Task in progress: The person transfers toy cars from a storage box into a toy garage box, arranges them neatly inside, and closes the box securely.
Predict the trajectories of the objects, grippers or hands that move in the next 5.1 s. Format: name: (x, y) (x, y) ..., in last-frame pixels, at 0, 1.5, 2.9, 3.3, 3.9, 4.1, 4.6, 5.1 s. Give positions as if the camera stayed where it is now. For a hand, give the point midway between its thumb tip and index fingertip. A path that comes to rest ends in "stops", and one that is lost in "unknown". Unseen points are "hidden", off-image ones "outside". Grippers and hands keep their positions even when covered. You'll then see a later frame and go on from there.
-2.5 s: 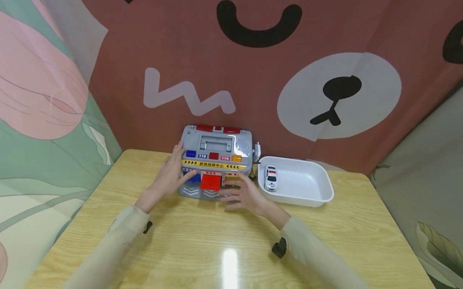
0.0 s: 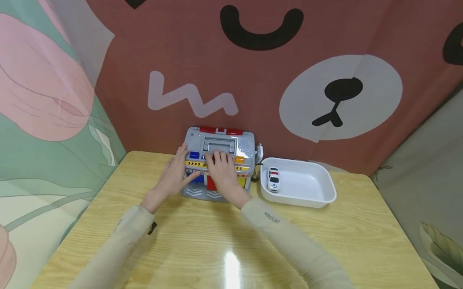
right hand: (213, 165) (211, 163) (238, 161) (238, 161) unknown

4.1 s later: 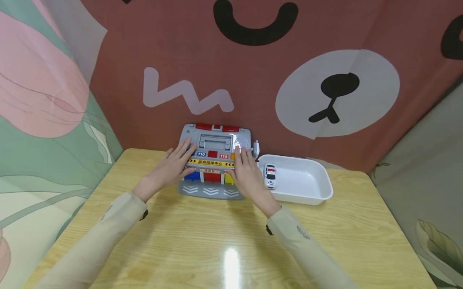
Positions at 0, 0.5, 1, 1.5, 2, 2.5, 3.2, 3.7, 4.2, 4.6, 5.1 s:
right hand: (234, 158) (234, 158) (234, 158) (234, 158) (235, 159) (240, 161) (259, 155) (272, 161) (279, 175) (277, 179) (277, 181)

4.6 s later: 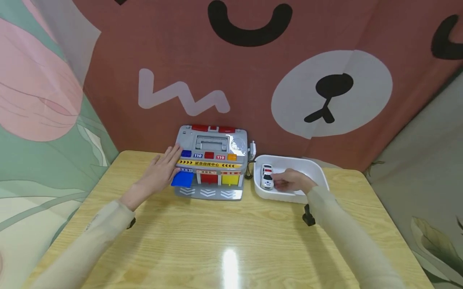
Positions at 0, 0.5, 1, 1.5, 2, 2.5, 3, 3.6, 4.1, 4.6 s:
white toy police car: (267, 177) (267, 176) (270, 176) (269, 174) (272, 172) (275, 173) (273, 177) (260, 191) (239, 199) (227, 199)
right hand: (274, 180) (274, 181) (277, 179) (275, 179) (278, 176) (281, 177) (278, 182) (266, 195) (245, 204) (234, 205)

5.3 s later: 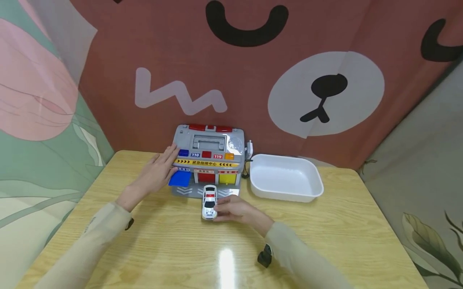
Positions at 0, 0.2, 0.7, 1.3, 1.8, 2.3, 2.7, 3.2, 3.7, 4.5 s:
white toy police car: (209, 202) (203, 202) (192, 198) (183, 193) (182, 193) (182, 191) (182, 190) (183, 188) hidden hidden
right hand: (215, 207) (209, 207) (196, 205) (188, 199) (188, 197) (186, 195) (188, 194) (189, 193) (195, 177) (214, 179)

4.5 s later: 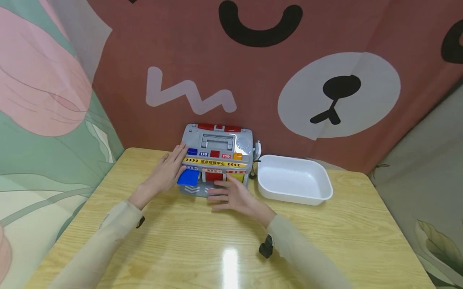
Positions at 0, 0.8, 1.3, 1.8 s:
right hand: (222, 179) (243, 164) (233, 160) (233, 160)

